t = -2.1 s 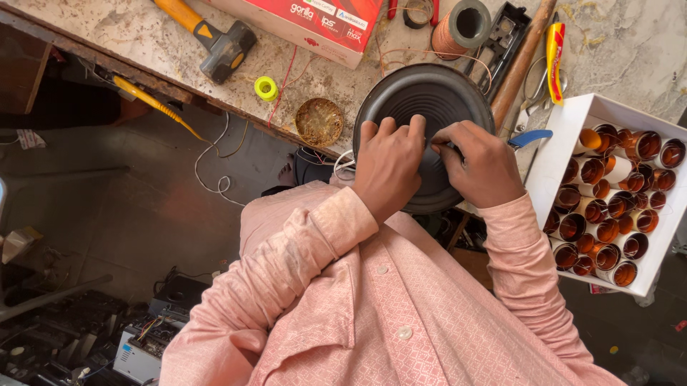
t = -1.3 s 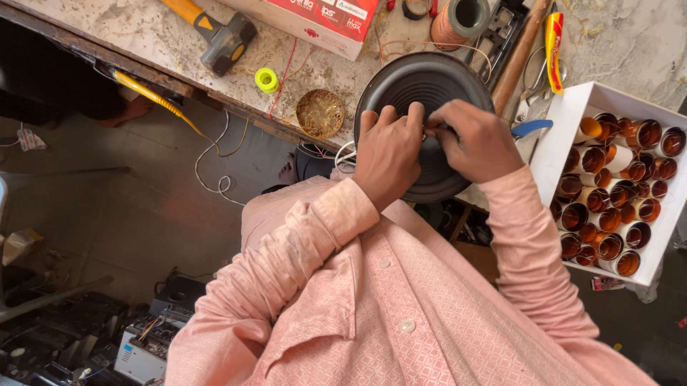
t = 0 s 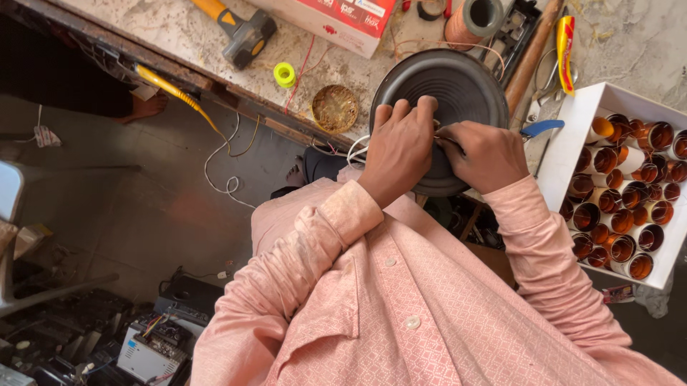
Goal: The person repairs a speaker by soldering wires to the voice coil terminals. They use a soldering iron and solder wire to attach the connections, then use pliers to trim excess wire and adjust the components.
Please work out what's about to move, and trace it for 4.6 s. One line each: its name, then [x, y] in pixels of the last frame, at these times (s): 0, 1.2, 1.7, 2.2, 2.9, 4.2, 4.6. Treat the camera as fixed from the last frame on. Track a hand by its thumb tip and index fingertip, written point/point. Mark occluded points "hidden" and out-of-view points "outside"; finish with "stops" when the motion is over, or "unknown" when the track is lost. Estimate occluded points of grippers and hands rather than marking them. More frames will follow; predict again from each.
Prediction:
left hand: [423, 131]/[431, 106] [430, 135]/[437, 99] [424, 135]/[437, 89] [433, 128]/[438, 98] [429, 134]/[439, 94] [434, 131]/[438, 125] [432, 143]/[436, 137]
right hand: [442, 140]/[445, 133] [447, 139]/[454, 130] [448, 134]/[457, 122] [442, 120]/[446, 98] [440, 115]/[449, 96] [452, 140]/[452, 127] [445, 147]/[446, 136]

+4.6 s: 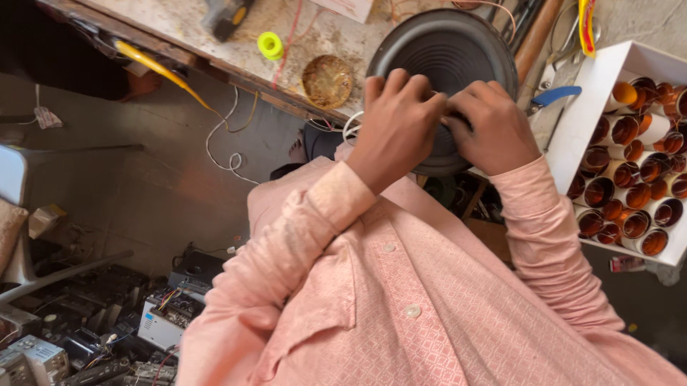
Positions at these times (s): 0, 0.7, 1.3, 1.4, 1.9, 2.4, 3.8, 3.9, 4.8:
left hand: [434, 116]/[438, 109] [414, 156]/[415, 147] [429, 155]/[430, 146] [428, 151]/[429, 144] [429, 142]/[430, 129] [427, 146]/[430, 134] [429, 135]/[432, 119] [433, 133]/[433, 118] [429, 138]/[426, 115]
right hand: [449, 119]/[450, 107] [444, 142]/[450, 132] [451, 149]/[452, 143] [452, 151]/[451, 143] [450, 148]/[450, 142] [446, 147]/[447, 140] [455, 116]/[457, 110] [458, 115]/[458, 106] [452, 149]/[449, 141]

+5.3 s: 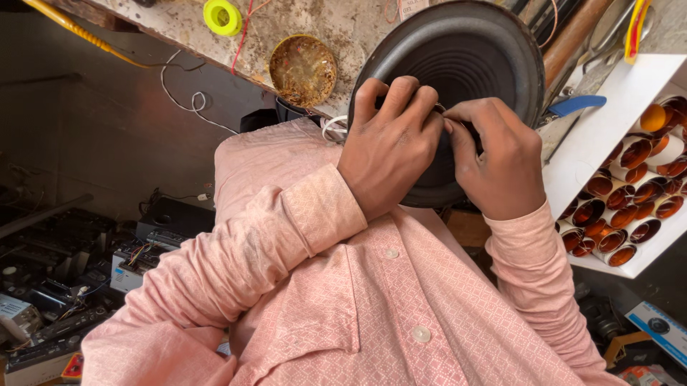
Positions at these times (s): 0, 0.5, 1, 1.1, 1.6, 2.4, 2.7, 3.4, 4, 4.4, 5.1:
blue-handled cutting pliers: [571, 105] [571, 105] [571, 105] [571, 105] [571, 105] [571, 105] [538, 160] [544, 151] [486, 133] [473, 134] [478, 134]
left hand: [426, 134]/[430, 115] [426, 136]/[428, 113] [429, 139]/[429, 116] [428, 148]/[429, 123] [422, 137]/[429, 119] [409, 115]/[423, 100] [415, 115]/[425, 102] [437, 113]/[444, 102] [451, 102]/[457, 90] [453, 101]/[461, 87] [448, 99]/[462, 85]
right hand: [452, 118]/[457, 112] [453, 137]/[451, 124] [448, 149]/[450, 137] [449, 146]/[452, 135] [490, 141]/[489, 133] [538, 129]/[579, 104] [548, 157]/[547, 148] [534, 123]/[552, 107] [495, 134]/[497, 110] [480, 131]/[485, 104] [482, 132]/[488, 109]

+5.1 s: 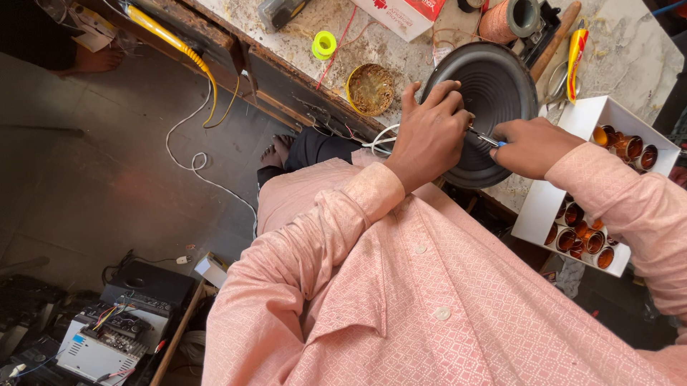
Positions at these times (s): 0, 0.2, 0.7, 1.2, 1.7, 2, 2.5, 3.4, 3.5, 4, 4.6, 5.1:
blue-handled cutting pliers: [493, 142] [494, 142] [491, 145] [478, 138] [478, 139] [478, 139] [480, 138] [477, 143] [476, 144] [475, 142] [468, 153] [513, 162]
left hand: [457, 130]/[466, 120] [457, 129]/[464, 121] [455, 126]/[462, 118] [446, 127]/[447, 118] [450, 128]/[462, 112] [454, 121]/[471, 103] [449, 121]/[467, 105] [452, 117]/[459, 109] [453, 116]/[459, 108] [445, 120]/[464, 110] [456, 120]/[464, 113] [434, 118]/[473, 77]
right hand: [486, 153]/[483, 142] [486, 154]/[483, 142] [475, 153]/[476, 134] [468, 146]/[468, 130] [475, 144]/[473, 132] [474, 144]/[474, 130] [476, 143]/[474, 132] [481, 148]/[479, 136] [481, 148]/[479, 136] [481, 149]/[477, 134] [474, 156]/[470, 143] [489, 161]/[499, 152]

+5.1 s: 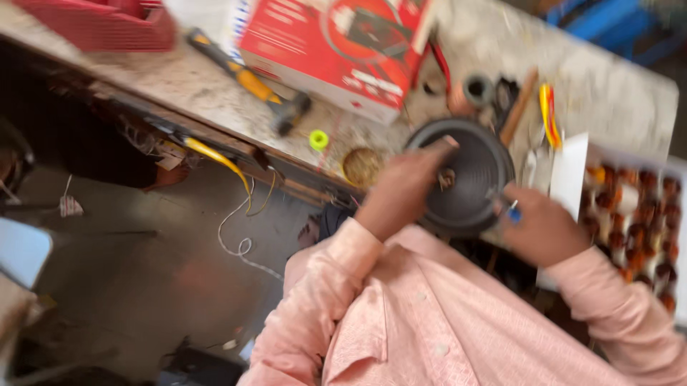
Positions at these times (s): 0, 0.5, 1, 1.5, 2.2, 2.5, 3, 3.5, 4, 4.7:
blue-handled cutting pliers: [509, 208] [518, 206] [526, 208] stops
left hand: [428, 180]/[449, 142] [341, 201]/[332, 183] [361, 238]/[351, 224] [436, 205]/[425, 183] [430, 205]/[427, 199] [443, 207]/[441, 194] [448, 206]/[448, 194] [451, 208]/[450, 197] [455, 207]/[456, 196] [456, 207]/[458, 196]
right hand: [496, 211]/[504, 201] [506, 204]/[523, 189] [512, 212]/[525, 205] [445, 197]/[445, 186] [441, 202]/[443, 194] [444, 205]/[446, 196] [442, 203]/[448, 197] stops

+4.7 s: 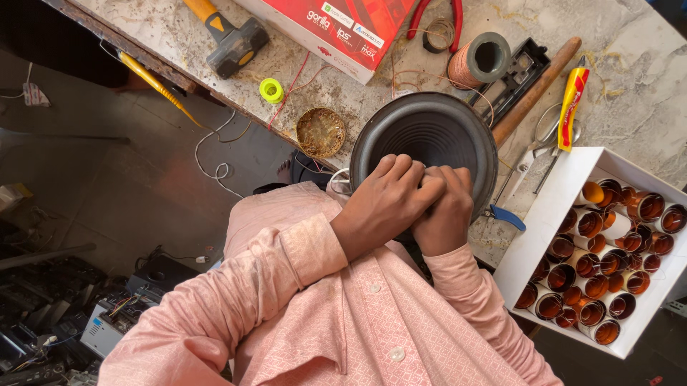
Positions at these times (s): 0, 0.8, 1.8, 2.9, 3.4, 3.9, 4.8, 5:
blue-handled cutting pliers: [501, 214] [501, 214] [504, 220] [500, 303] [522, 299] [512, 294] [553, 238] [543, 227]
left hand: [424, 197]/[428, 187] [421, 198]/[430, 180] [385, 215]/[401, 207] [412, 248]/[424, 234] [425, 257]/[440, 244] [423, 257]/[438, 244] [292, 195]/[280, 191] [263, 189]/[270, 177]
right hand: [410, 184]/[420, 183] [411, 178]/[423, 174] [458, 236]/[496, 219] [493, 306]/[492, 313] [529, 320]/[529, 323] [514, 316]/[519, 306] [545, 267]/[555, 241] [525, 262]/[526, 229]

